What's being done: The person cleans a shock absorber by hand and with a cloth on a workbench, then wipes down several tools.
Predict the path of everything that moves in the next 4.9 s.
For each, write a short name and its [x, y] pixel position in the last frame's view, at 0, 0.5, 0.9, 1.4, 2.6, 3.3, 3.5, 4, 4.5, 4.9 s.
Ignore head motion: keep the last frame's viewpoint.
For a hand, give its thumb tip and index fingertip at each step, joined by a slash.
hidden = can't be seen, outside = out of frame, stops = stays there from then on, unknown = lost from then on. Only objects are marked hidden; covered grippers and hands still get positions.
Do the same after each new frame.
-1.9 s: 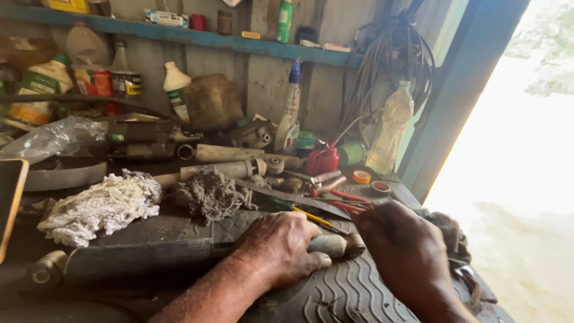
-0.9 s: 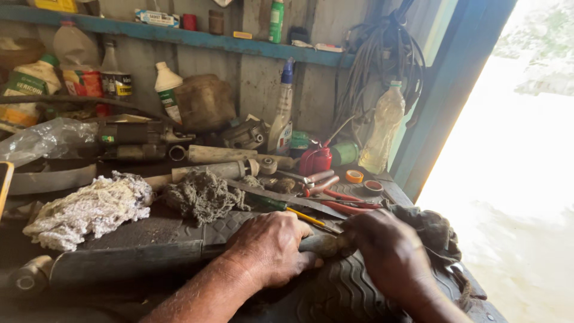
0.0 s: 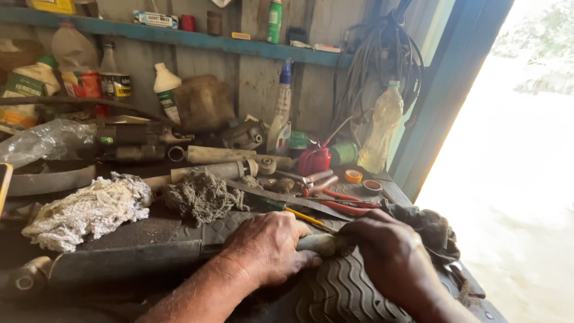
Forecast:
black and grey shock absorber: [190, 257] [189, 253] [188, 254] [188, 256] [187, 254] [191, 243] [194, 242] [195, 236] [189, 246] [185, 249]
left hand: [317, 259]/[310, 245] [316, 261]/[310, 249] [318, 256]/[312, 242] [317, 254]/[317, 234] [315, 267]/[303, 236] [319, 261]/[298, 227] [319, 256]/[295, 239] [319, 256]/[298, 234] [318, 254]/[296, 240] [318, 250]/[300, 239]
right hand: [364, 241]/[341, 232] [356, 238]/[338, 233] [353, 242]/[329, 235] [352, 241]/[339, 234] [354, 234]/[341, 220] [362, 221]/[363, 214] [365, 221]/[367, 219] [364, 231]/[356, 223] [362, 239]/[351, 236] [358, 231]/[349, 226]

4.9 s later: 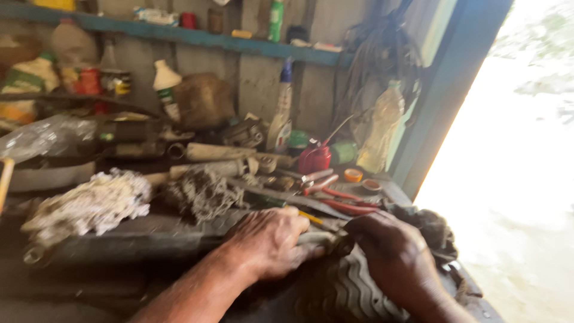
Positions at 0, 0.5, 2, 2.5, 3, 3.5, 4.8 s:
black and grey shock absorber: [190, 247] [193, 247] [191, 255] stops
left hand: [322, 251]/[304, 239] [327, 258]/[304, 236] [324, 261]/[303, 239] [328, 263]/[305, 237] [329, 255]/[307, 236] [332, 261]/[306, 236] [338, 251]/[308, 237]
right hand: [362, 233]/[353, 227] [356, 229]/[351, 224] [346, 232]/[346, 224] [344, 243]/[344, 234] [340, 254]/[342, 242] [341, 241]/[341, 230] [341, 246]/[340, 237]

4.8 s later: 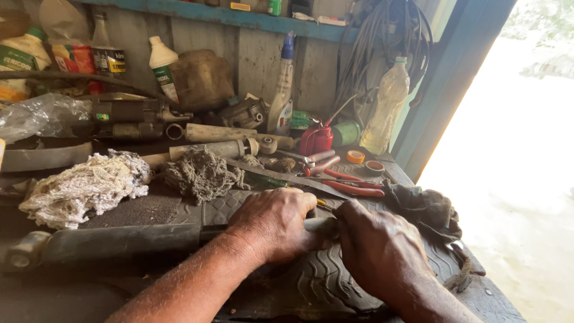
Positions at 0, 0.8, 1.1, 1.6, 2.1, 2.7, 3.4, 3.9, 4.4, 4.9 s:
left hand: [337, 232]/[307, 219] [333, 236]/[305, 223] [337, 241]/[315, 215] [338, 239]/[313, 218] [334, 233]/[310, 220] [335, 235]/[305, 221] [328, 245]/[307, 218] [328, 239]/[304, 218] [324, 244]/[303, 220] [323, 244]/[305, 218]
right hand: [340, 226]/[339, 218] [346, 236]/[340, 224] [343, 218]/[343, 207] [343, 223]/[342, 215] [344, 234]/[340, 223] [348, 231]/[348, 221] [361, 205]/[360, 200] [361, 223]/[358, 212] [361, 219]/[361, 215] [365, 212]/[358, 212]

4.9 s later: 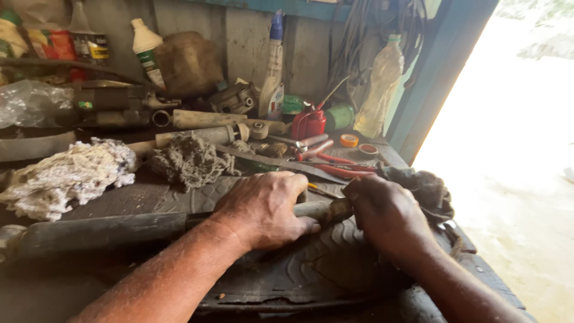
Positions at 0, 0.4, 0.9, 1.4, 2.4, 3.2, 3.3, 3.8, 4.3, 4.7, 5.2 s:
right hand: [353, 195]/[346, 195] [359, 196]/[357, 194] [354, 203]/[352, 208] [353, 202]/[349, 196] [352, 196]/[350, 198] [356, 203]/[352, 204] [356, 208]/[351, 206] [360, 201]/[351, 201] [359, 196]/[354, 199] [357, 189]/[359, 199] [356, 199]/[355, 201]

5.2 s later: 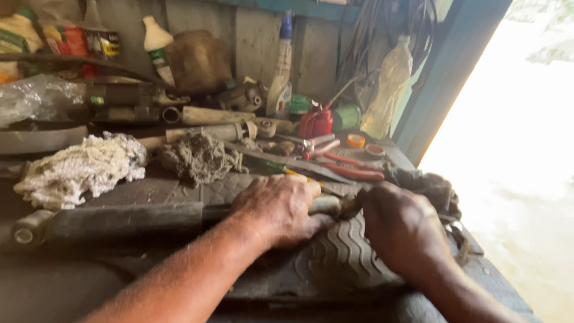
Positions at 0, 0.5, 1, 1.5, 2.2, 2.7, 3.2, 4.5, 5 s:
black and grey shock absorber: [192, 219] [187, 223] [188, 219] [190, 219] [188, 220] [189, 223] [190, 221] [210, 218] [207, 227]
left hand: [329, 223]/[307, 203] [326, 218]/[308, 204] [326, 225]/[308, 208] [327, 222]/[308, 207] [334, 225]/[308, 208] [335, 228]/[306, 214] [328, 227]/[308, 206] [297, 232]/[292, 211] [280, 245]/[271, 211]
right hand: [367, 198]/[364, 200] [359, 212]/[363, 207] [360, 215]/[361, 209] [355, 207]/[357, 199] [347, 209]/[351, 207] [350, 206]/[350, 205] [346, 201]/[349, 194] [351, 216]/[347, 208] [343, 215]/[344, 202]

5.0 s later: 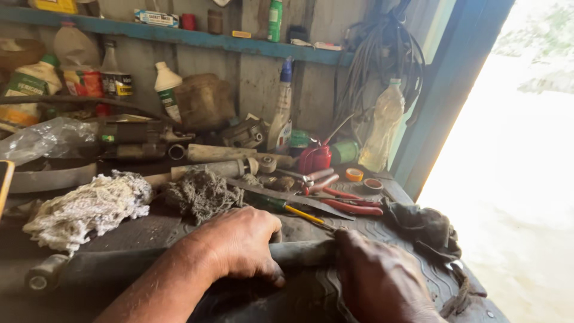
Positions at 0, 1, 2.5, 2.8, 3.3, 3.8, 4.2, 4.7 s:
black and grey shock absorber: [211, 263] [256, 252] [264, 259] [255, 267] [262, 261] [261, 259] [260, 261] [247, 277]
left hand: [280, 281]/[273, 246] [290, 279]/[278, 244] [295, 285]/[288, 248] [298, 286]/[286, 252] [297, 280]/[289, 247] [296, 281]/[287, 249] [300, 281]/[292, 244] [304, 275]/[295, 257]
right hand: [343, 250]/[343, 237] [342, 253]/[338, 249] [388, 233]/[383, 225] [344, 240]/[339, 236] [365, 230]/[370, 230] [368, 223]/[362, 218] [366, 229]/[365, 228] [313, 270]/[319, 268]

